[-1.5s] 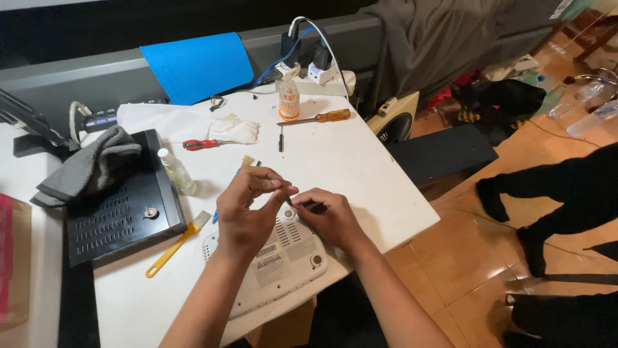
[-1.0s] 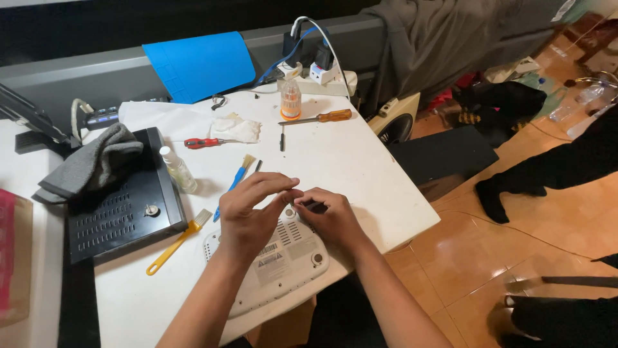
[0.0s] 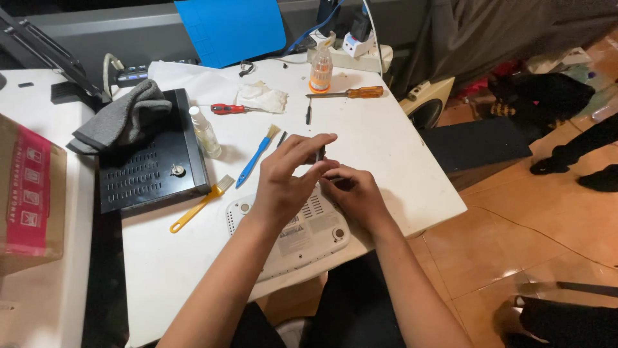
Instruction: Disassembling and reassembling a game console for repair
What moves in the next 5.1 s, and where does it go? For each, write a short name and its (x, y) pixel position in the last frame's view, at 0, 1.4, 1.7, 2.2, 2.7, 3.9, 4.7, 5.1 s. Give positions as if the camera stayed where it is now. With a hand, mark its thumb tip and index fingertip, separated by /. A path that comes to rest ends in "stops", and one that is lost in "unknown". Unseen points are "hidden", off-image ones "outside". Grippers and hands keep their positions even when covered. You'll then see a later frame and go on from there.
black precision screwdriver: (320, 158) (317, 168) (313, 159) (233, 171) (166, 181) (138, 175) (304, 210) (287, 195)
left hand: (327, 160)/(330, 132) (319, 155)/(323, 138) (316, 156)/(323, 122) (191, 166)/(200, 138) (169, 186)/(160, 157) (143, 176)/(117, 154) (304, 202)/(288, 188) (280, 184)/(261, 171)
right hand: (320, 186)/(318, 181) (322, 183)/(318, 176) (322, 184)/(318, 178) (291, 181)/(283, 174) (181, 181)/(177, 168) (343, 221)/(337, 216) (342, 252)/(352, 248) (336, 247)/(337, 245)

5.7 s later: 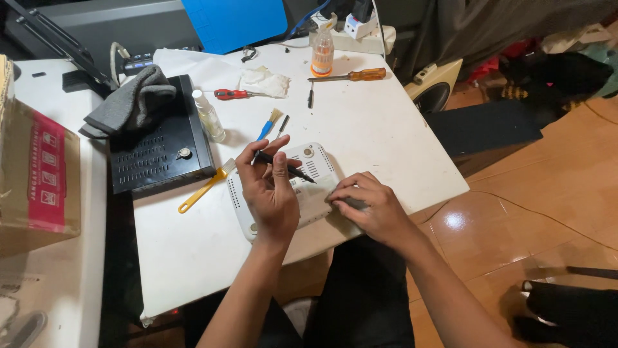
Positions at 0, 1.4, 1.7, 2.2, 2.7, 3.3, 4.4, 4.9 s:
black precision screwdriver: (286, 167) (313, 177) (323, 178) (328, 176) (331, 178) (330, 172) (332, 182) (330, 178)
left hand: (277, 155)/(265, 144) (315, 172)/(306, 147) (321, 177)/(313, 145) (328, 180)/(330, 150) (336, 187)/(334, 158) (333, 184)/(327, 150) (339, 189)/(338, 168) (338, 183)/(332, 159)

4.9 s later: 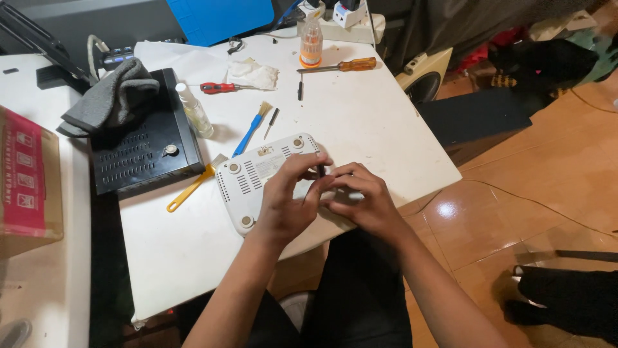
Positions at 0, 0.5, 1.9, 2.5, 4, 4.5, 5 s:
black precision screwdriver: (322, 172) (320, 176) (319, 167) (319, 166) (138, 155) (176, 173) (288, 211)
left hand: (330, 177)/(322, 152) (333, 177)/(331, 156) (325, 174)/(326, 138) (324, 176)/(324, 139) (153, 154)/(149, 152) (199, 163)/(196, 161) (280, 213)/(284, 209)

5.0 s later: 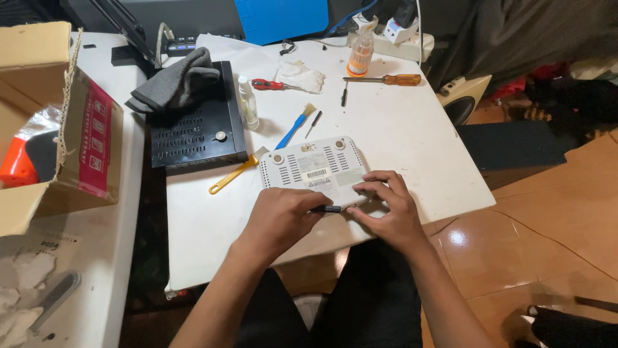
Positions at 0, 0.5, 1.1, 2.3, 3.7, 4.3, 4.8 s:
black precision screwdriver: (326, 209) (329, 209) (326, 208) (308, 176) (322, 182) (322, 180) (326, 186)
left hand: (318, 209)/(323, 206) (320, 211)/(326, 206) (320, 211)/(326, 206) (320, 183)/(301, 145) (325, 192)/(311, 156) (328, 194)/(318, 155) (332, 197)/(324, 165)
right hand: (347, 210)/(356, 187) (348, 209)/(356, 188) (350, 208)/(357, 188) (332, 211)/(333, 196) (335, 212)/(336, 201) stops

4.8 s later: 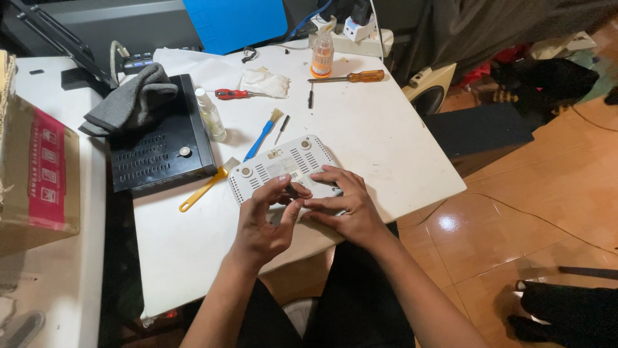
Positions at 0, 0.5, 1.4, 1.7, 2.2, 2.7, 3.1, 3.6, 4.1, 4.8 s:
black precision screwdriver: (291, 191) (291, 191) (292, 183) (288, 186) (297, 187) (301, 188) (302, 188) (280, 169) (224, 190) (227, 203)
left hand: (300, 201)/(285, 171) (300, 200)/(282, 169) (297, 193)/(285, 159) (299, 193)/(284, 167) (305, 196)/(296, 166) (309, 197)/(304, 164) (309, 197)/(304, 167) (294, 181)/(289, 148) (247, 191)/(238, 197) (248, 208)/(247, 185)
right hand: (307, 216)/(307, 204) (306, 215)/(305, 202) (305, 215)/(307, 202) (306, 215)/(304, 202) (305, 215)/(307, 205) (307, 215)/(310, 208) (308, 214)/(311, 206) (307, 217)/(308, 204) (316, 189)/(338, 151) (322, 184)/(332, 167)

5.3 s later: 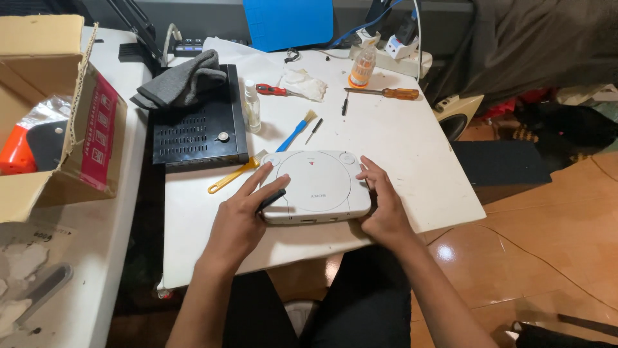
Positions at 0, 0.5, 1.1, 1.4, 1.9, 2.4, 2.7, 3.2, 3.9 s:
white PlayStation console: (315, 186) (313, 184) (327, 189) (346, 186) (344, 179) (323, 196) (319, 200) (322, 177) (321, 174)
black precision screwdriver: (271, 199) (270, 198) (258, 189) (291, 222) (291, 215) (266, 189) stops
left hand: (251, 215)/(285, 179) (254, 209)/(282, 174) (271, 193)/(276, 192) (294, 227)/(313, 215) (290, 221)/(307, 197) (282, 188)/(269, 162) (282, 185)/(267, 169) (287, 192)/(262, 182) (275, 189)/(270, 173)
right hand: (356, 216)/(360, 181) (337, 223)/(344, 184) (378, 188)/(382, 162) (339, 221)/(368, 159) (331, 239)/(348, 170) (336, 263)/(329, 193) (331, 264)/(321, 202) (357, 233)/(359, 162) (360, 195)/(360, 163)

